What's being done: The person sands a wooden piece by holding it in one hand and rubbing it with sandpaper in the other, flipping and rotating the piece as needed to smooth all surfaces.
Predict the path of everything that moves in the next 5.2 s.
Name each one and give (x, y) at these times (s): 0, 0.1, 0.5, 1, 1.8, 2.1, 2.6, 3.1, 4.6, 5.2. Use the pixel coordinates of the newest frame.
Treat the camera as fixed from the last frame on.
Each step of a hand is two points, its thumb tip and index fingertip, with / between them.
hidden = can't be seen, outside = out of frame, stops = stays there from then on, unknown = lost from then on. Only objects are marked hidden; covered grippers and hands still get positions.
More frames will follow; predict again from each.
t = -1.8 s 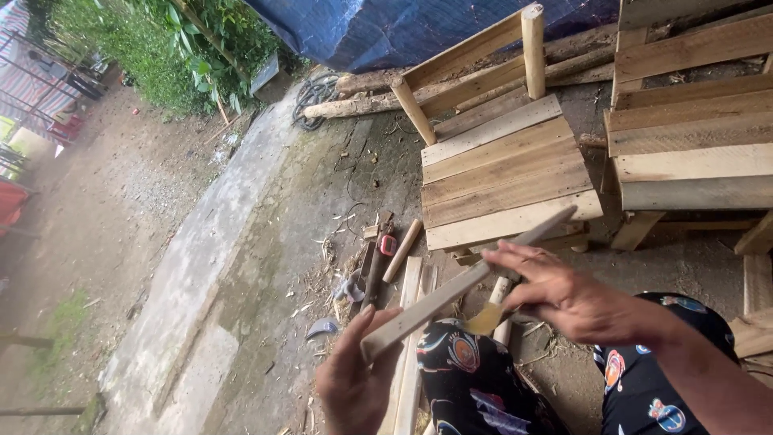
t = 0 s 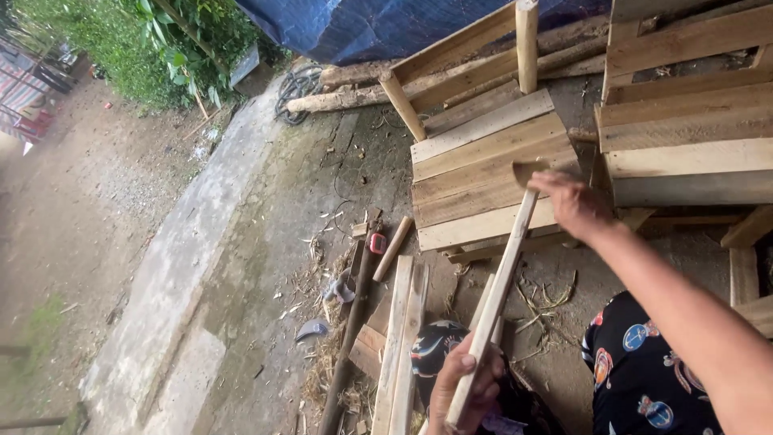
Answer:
pale wooden slat: (495, 302) (497, 298) (496, 299) (485, 297) (485, 299) (486, 298) (493, 278) (486, 298) (485, 303) (489, 293)
curled piece of sandpaper: (529, 173) (537, 165) (528, 174) (487, 245) (482, 257) (522, 171) (469, 294) (508, 201) (523, 172) (503, 195)
left hand: (474, 358)/(498, 321) (473, 360)/(499, 323) (468, 359)/(496, 328) (450, 351)/(491, 335) (448, 356)/(485, 360) (449, 355)/(484, 363) (451, 349)/(481, 332) (447, 349)/(487, 332) (450, 348)/(489, 330) (452, 349)/(490, 336)
right hand: (553, 180)/(545, 171) (551, 181)/(546, 177) (545, 182)/(536, 181) (521, 260)/(491, 258) (518, 257)/(487, 264) (530, 181)/(518, 189) (520, 295)/(481, 304) (525, 206)/(507, 214) (530, 185)/(520, 189) (526, 201)/(500, 210)

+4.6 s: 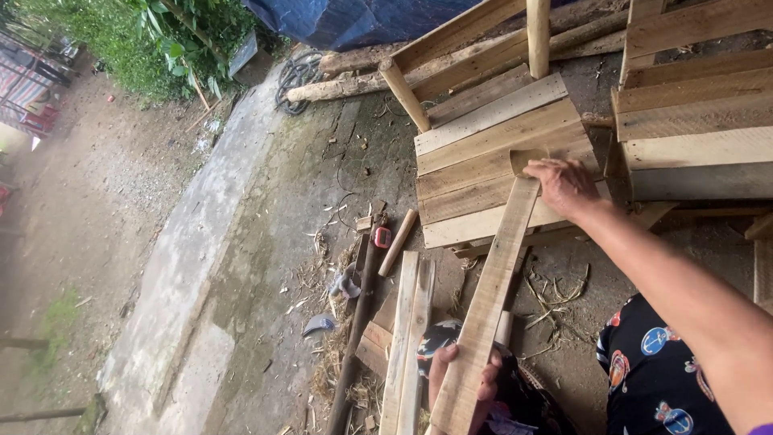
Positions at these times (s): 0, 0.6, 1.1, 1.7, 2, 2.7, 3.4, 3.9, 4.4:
pale wooden slat: (489, 302) (492, 291) (492, 293) (489, 301) (485, 287) (476, 290) (479, 293) (475, 287) (477, 294)
curled piece of sandpaper: (527, 161) (506, 187) (494, 258) (528, 152) (482, 280) (486, 212) (504, 156) (479, 245) (506, 159)
left hand: (454, 349)/(494, 329) (456, 350)/(495, 335) (462, 348)/(483, 332) (470, 351)/(488, 328) (465, 344)/(478, 339) (425, 336)/(482, 322) (451, 346)/(486, 326) stops
right hand: (534, 174)/(524, 179) (530, 193)/(503, 203) (539, 268)/(503, 269) (536, 166)/(535, 166) (522, 298)/(490, 298) (497, 220)/(485, 225) (505, 172)/(498, 169) (505, 259)/(486, 258) (512, 172)/(501, 172)

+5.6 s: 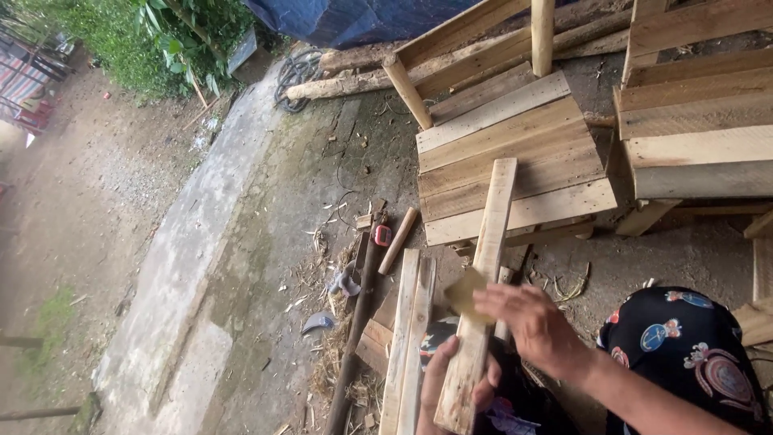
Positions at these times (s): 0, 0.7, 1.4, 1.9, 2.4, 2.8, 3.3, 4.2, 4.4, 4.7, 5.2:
pale wooden slat: (482, 284) (487, 298) (493, 299) (501, 249) (440, 288) (402, 283) (447, 275) (432, 296) (433, 288) (436, 292) (435, 302)
curled piece of sandpaper: (469, 295) (511, 161) (556, 269) (511, 325) (511, 337) (608, 243) (417, 278) (496, 198) (499, 192) (472, 225) (464, 251)
left hand: (454, 341)/(482, 337) (462, 344)/(495, 329) (494, 370)/(503, 352) (549, 390)/(552, 361) (373, 276)/(366, 231) (282, 315)/(279, 295) (390, 327)/(387, 332) (382, 362)/(376, 348) (381, 351)/(364, 347) (400, 354)/(369, 339) (400, 355)/(375, 333)
right hand: (507, 296)/(479, 295) (512, 172)/(512, 176) (581, 292)/(566, 279) (547, 331)/(524, 318) (554, 342)/(529, 340) (632, 269)/(614, 255) (455, 306)/(430, 297) (523, 211)/(501, 212) (526, 210)/(504, 209) (504, 239)/(482, 237) (504, 265)/(475, 258)

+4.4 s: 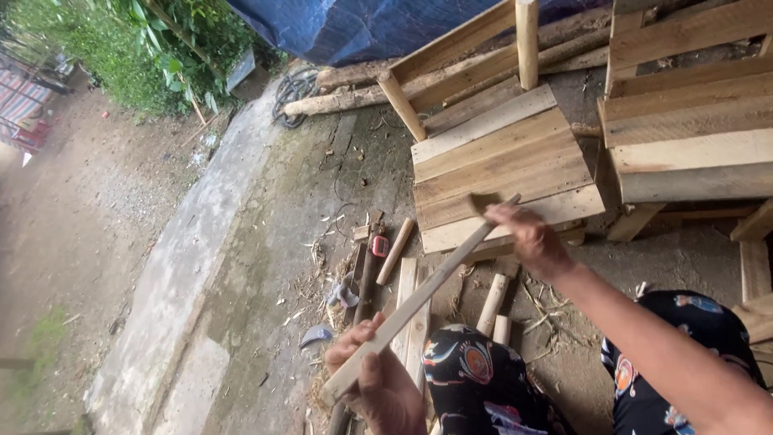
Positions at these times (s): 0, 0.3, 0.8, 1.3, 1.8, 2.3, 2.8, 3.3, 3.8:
pale wooden slat: (423, 296) (429, 295) (429, 302) (431, 304) (430, 314) (438, 312) (654, 210) outside outside
curled piece of sandpaper: (486, 204) (461, 235) (454, 261) (480, 248) (497, 219) (553, 216) outside outside outside
left hand: (373, 358)/(356, 356) (392, 362)/(362, 349) (393, 364)/(368, 344) (387, 366)/(367, 350) (392, 373)/(371, 349) (368, 379)/(352, 355) (451, 265)/(439, 243) (628, 159)/(626, 159) (634, 172)/(626, 168)
right hand: (511, 220)/(491, 220) (491, 248)/(470, 247) (493, 274)/(464, 267) (506, 266)/(483, 269) (499, 235)/(486, 237) (569, 227)/(548, 223) outside outside outside

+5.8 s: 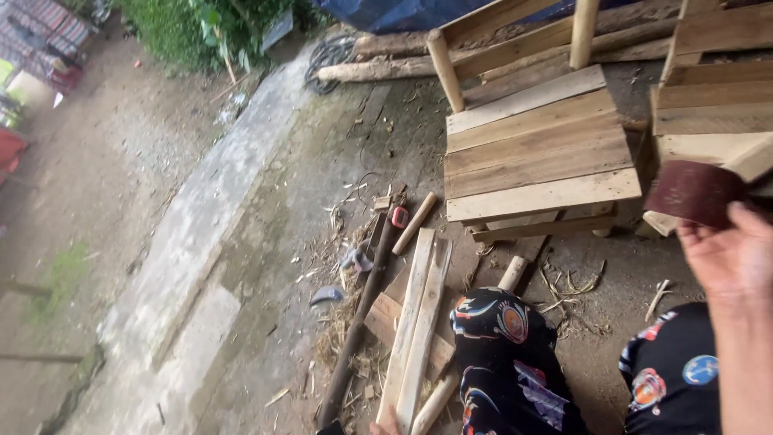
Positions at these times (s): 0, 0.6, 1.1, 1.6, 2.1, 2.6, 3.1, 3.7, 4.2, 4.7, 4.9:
curled piece of sandpaper: (693, 193) (557, 215) (511, 218) (499, 194) (401, 263) (444, 199) (431, 202) (395, 248) (421, 231) (398, 281) (444, 207)
wooden slat with a dark end: (423, 332) hidden hidden (380, 283) (418, 243) (414, 249) (410, 241) (422, 239) (431, 236) (436, 235) (433, 241)
right hand: (734, 209)/(726, 193) (583, 216)/(577, 203) (538, 207)/(540, 209) (512, 198)/(509, 191) (427, 282)/(404, 279) (448, 219)/(433, 215) (443, 234)/(425, 222) (416, 284)/(401, 270) (438, 264)/(414, 259) (433, 301)/(403, 289) (461, 236)/(437, 227)

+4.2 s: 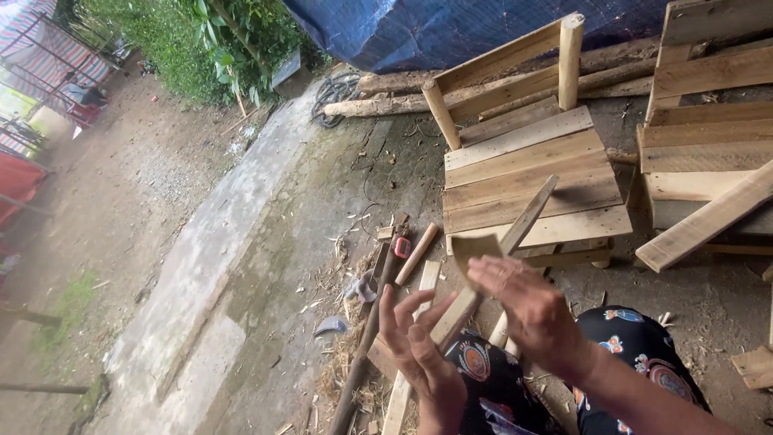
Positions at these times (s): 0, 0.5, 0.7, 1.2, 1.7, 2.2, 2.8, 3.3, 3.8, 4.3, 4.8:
curled piece of sandpaper: (476, 255) (447, 307) (501, 230) (512, 213) (504, 215) (524, 188) (563, 171) (562, 168) (436, 281) (502, 208) (503, 207)
wooden slat with a dark end: (489, 263) (495, 264) (490, 269) (486, 265) (490, 255) (488, 254) (490, 258) (492, 259) (473, 256) stops
left hand: (416, 326)/(388, 286) (420, 326)/(382, 287) (414, 329)/(375, 289) (406, 330)/(380, 285) (399, 325)/(376, 280) (388, 328)/(374, 287) (385, 331)/(370, 291) (386, 335)/(370, 297) (374, 327)/(382, 284) (381, 321)/(376, 284) (381, 320)/(398, 322)
right hand: (492, 293)/(465, 284) (483, 334)/(454, 318) (516, 263)/(492, 250) (526, 239)/(503, 231) (529, 238)/(507, 228) (544, 195)/(523, 197) (554, 186)/(554, 181) (561, 179)/(549, 182) (446, 335)/(438, 309) (515, 238)/(492, 225) (510, 227)/(496, 220)

